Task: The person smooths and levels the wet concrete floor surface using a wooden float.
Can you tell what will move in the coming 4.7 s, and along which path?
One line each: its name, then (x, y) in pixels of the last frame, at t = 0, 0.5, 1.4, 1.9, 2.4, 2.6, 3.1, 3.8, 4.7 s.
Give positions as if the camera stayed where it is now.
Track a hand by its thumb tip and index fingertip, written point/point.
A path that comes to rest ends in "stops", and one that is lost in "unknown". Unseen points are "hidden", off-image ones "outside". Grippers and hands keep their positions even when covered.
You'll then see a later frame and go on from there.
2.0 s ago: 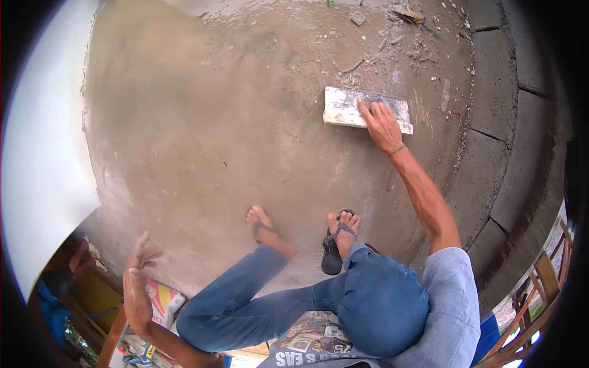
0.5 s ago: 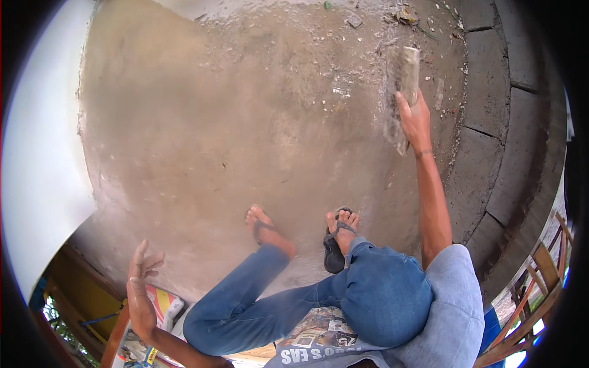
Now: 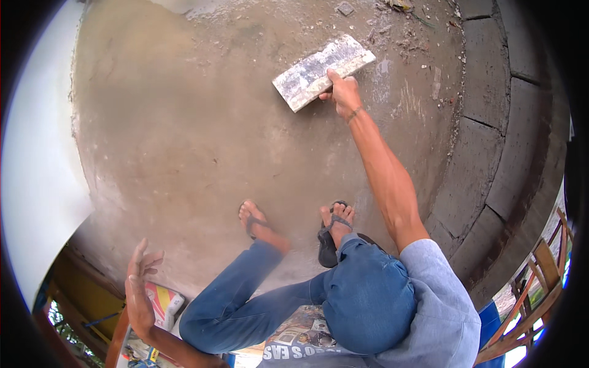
white rectangular wooden float board: (323, 72) (334, 90) (356, 43) (409, 225) (448, 71) (438, 163) (427, 150) (437, 157) (428, 19)
pile of rubble and stone chips: (398, 11) (398, 11) (398, 11) (398, 11) (398, 11) (398, 11) (398, 11) (398, 11) outside
left hand: (130, 276)/(141, 244) (120, 276)/(134, 245) (103, 268)/(121, 233) (54, 300)/(72, 233) (504, 159)/(484, 107) (481, 88)/(466, 66) (439, 3)/(411, 0) outside outside
right hand: (331, 74)/(328, 82) (343, 89)/(338, 93) (365, 37)/(361, 45) (410, 221)/(419, 221) (439, 82)/(447, 80) (435, 167)/(445, 166) (426, 138)/(434, 150) (436, 156)/(441, 154) (423, 24)/(424, 27)

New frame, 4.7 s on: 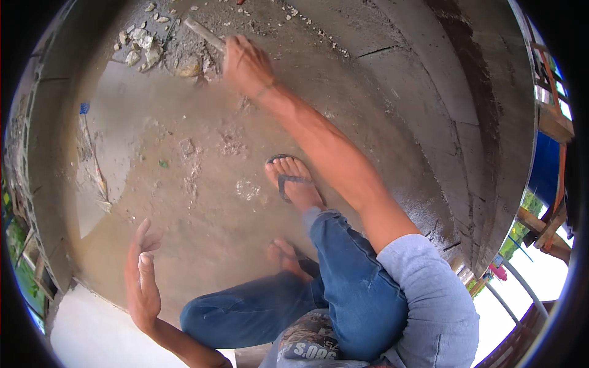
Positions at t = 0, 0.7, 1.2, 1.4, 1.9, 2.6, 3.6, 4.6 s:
white rectangular wooden float board: (221, 46) (322, 29) (298, 19) (299, 6) (287, 11) (241, 36) (304, 72) (263, 87)
pile of rubble and stone chips: (155, 52) (162, 63) stops
left hand: (142, 251)/(145, 223) (157, 291)/(156, 250) (152, 294)/(153, 262) (148, 295)/(151, 267) (147, 302)/(151, 269) (149, 287)/(151, 256) (144, 278)/(149, 251) (152, 312)/(152, 286)
right hand: (226, 59)/(230, 57) (325, 42)/(327, 37) (304, 22)/(306, 18) (299, 12)/(303, 9) (289, 24)/(287, 15) (244, 41)/(249, 36) (311, 61)/(309, 58) (272, 77)/(269, 75)

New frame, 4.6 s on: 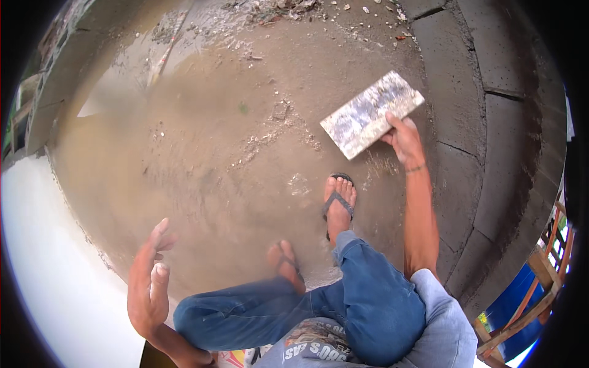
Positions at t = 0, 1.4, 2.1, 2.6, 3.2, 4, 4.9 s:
white rectangular wooden float board: (372, 114) (304, 94) (303, 170) (239, 169) (219, 79) (214, 239) (176, 206)
left hand: (162, 262)/(164, 224) (252, 184)/(199, 118) (175, 153)/(130, 96) (158, 97)/(142, 82) (73, 280)/(71, 257) (98, 336)/(87, 315) (99, 326)/(92, 309)
right hand: (387, 114)/(381, 109) (288, 110)/(292, 111) (298, 179)/(304, 175) (245, 182)/(234, 170) (221, 86)/(214, 77) (222, 248)/(201, 242) (177, 216)/(161, 209)

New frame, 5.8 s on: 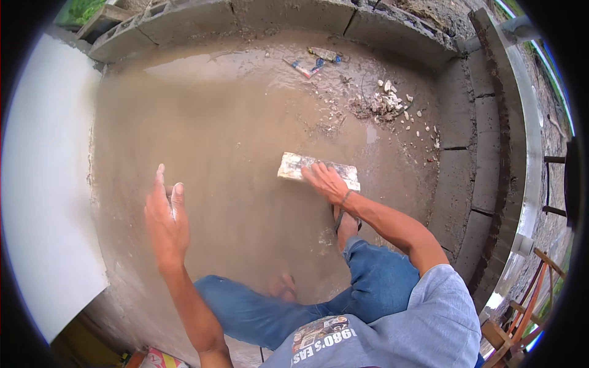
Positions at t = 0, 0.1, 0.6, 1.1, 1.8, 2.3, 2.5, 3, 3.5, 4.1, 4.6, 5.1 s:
white rectangular wooden float board: (318, 172) (321, 164) (399, 118) (432, 150) (432, 199) (419, 187) (390, 127) (402, 191) (386, 109) (382, 82) (425, 106) (386, 68)
pile of rubble and stone chips: (385, 103) (385, 103) (385, 103) (385, 103) (385, 103) (385, 103) (381, 106) (368, 112) (359, 104) stops
left hand: (175, 184)/(156, 168) (173, 180)/(157, 166) (73, 223)/(71, 216) (90, 270)/(95, 274) (123, 43)/(119, 50) (325, 8)/(278, 12) (326, 21)/(276, 16) (269, 21)/(232, 29) (320, 20)/(266, 23) (303, 25)/(260, 22) (234, 44)/(200, 57) (249, 36)/(212, 60)
right hand: (316, 180)/(305, 167) (318, 176)/(307, 163) (398, 126)/(402, 116) (430, 147)/(434, 146) (429, 198)/(437, 197) (421, 178)/(427, 181) (392, 119)/(399, 120) (411, 188)/(411, 187) (394, 103)/(402, 107) (384, 83)/(387, 81) (426, 96)/(428, 95) (387, 72)/(386, 63)

